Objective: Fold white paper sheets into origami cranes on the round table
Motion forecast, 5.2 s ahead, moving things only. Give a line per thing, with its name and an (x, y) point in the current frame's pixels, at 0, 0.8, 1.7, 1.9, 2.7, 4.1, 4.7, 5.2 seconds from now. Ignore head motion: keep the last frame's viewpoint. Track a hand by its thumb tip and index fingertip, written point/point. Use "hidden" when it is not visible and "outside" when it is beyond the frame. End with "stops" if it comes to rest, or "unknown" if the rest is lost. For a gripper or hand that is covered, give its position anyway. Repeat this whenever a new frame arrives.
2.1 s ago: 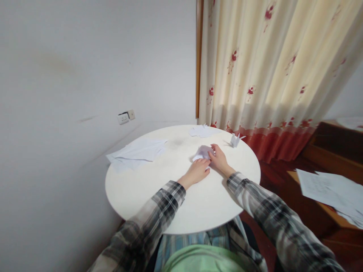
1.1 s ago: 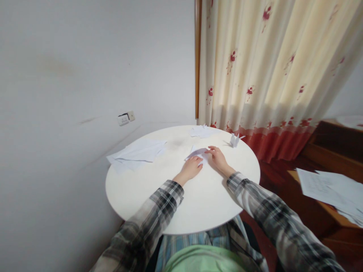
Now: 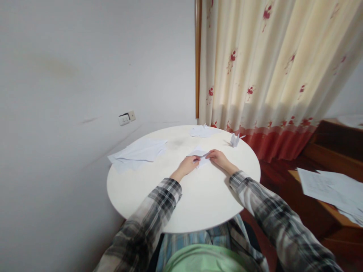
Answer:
left hand: (199, 162)/(201, 160) (205, 166)/(209, 164) (207, 165)/(204, 166) (206, 167)/(204, 166) (207, 170)/(205, 167) (206, 164)/(208, 162) (205, 162)/(204, 160) (206, 160)/(204, 158)
right hand: (212, 158)/(206, 159) (209, 155)/(206, 155) (209, 155)/(206, 154) (208, 155)/(206, 154) (208, 155)/(206, 154) (209, 154)/(207, 150) (203, 168)/(205, 154) (200, 173)/(200, 156)

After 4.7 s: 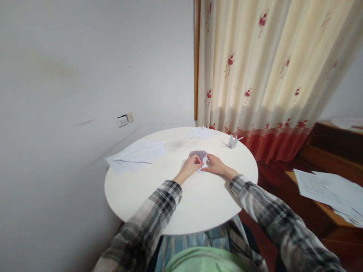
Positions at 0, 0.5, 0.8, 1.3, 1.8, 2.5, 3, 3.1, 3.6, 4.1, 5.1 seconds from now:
partly folded white origami paper: (201, 157) (201, 159) (200, 160) stops

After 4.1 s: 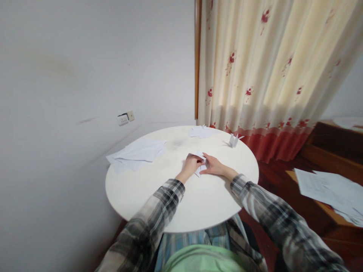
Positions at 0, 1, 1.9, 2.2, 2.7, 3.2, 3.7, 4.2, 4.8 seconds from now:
right hand: (200, 174)/(201, 153) (202, 165)/(202, 154) (204, 166)/(201, 153) (203, 166)/(201, 153) (203, 165)/(201, 154) (202, 166)/(202, 153) (205, 163)/(200, 156) stops

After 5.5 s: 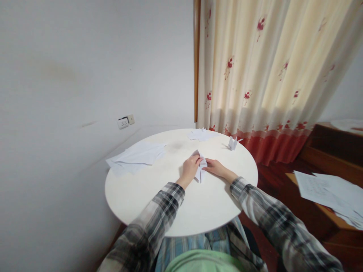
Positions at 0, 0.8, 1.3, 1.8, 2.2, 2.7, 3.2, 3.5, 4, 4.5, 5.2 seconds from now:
partly folded white origami paper: (201, 166) (200, 167) (200, 168) (200, 170) (200, 169) (200, 171) (200, 168) (198, 167) (196, 161) (197, 160) (200, 165)
left hand: (202, 159)/(202, 160) (201, 154)/(197, 154) (202, 152)/(203, 153) (200, 151)/(201, 152) (201, 152)/(202, 153) (207, 163)/(208, 162) (204, 168)/(206, 167) (201, 165)/(202, 165) (205, 170)/(204, 162) (206, 171)/(207, 164) (200, 168)/(201, 161)
right hand: (203, 169)/(200, 162) (204, 171)/(200, 165) (204, 170)/(201, 166) (203, 165)/(205, 170) (203, 165)/(205, 170) (205, 165)/(204, 167) (208, 166)/(201, 164) (207, 165)/(203, 165) (207, 164)/(202, 161) stops

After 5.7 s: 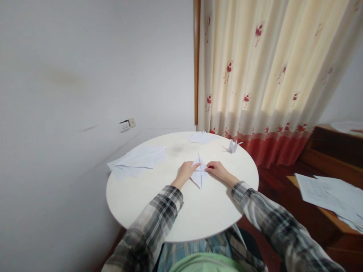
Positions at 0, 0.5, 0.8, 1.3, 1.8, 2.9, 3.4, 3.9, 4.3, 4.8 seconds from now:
left hand: (200, 163)/(195, 169) (200, 165)/(198, 166) (200, 166)/(198, 166) (200, 165)/(197, 167) (200, 166)/(198, 167) (191, 164)/(189, 164) (196, 161)/(196, 165) (198, 167)/(197, 166) (195, 164)/(193, 165) (194, 169)/(193, 165)
right hand: (205, 169)/(206, 170) (204, 171)/(208, 172) (202, 172)/(206, 171) (197, 185)/(205, 163) (201, 171)/(202, 167) (199, 166)/(199, 165) (201, 165)/(201, 164) (199, 165)/(200, 166) (201, 163)/(200, 161) (199, 167)/(198, 166)

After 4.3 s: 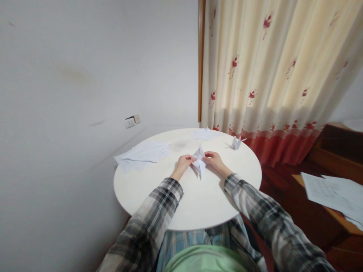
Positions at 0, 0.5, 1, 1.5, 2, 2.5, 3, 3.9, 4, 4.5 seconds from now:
partly folded white origami paper: (199, 161) (198, 164) (199, 163) (201, 163) (204, 159) (207, 158) (205, 158) (206, 154) stops
left hand: (197, 159)/(196, 160) (197, 165)/(195, 161) (198, 163)/(195, 164) (198, 162)/(197, 161) (200, 165)/(203, 163) (200, 161)/(204, 160) (198, 162)/(199, 161) (194, 156)/(196, 153) stops
right hand: (203, 158)/(202, 157) (202, 163)/(200, 161) (199, 163)/(200, 160) (200, 164)/(201, 159) (205, 161)/(207, 156) (211, 158)/(212, 153) (209, 159)/(209, 154) (211, 153)/(212, 150) (212, 151)/(213, 148) (213, 151)/(215, 148)

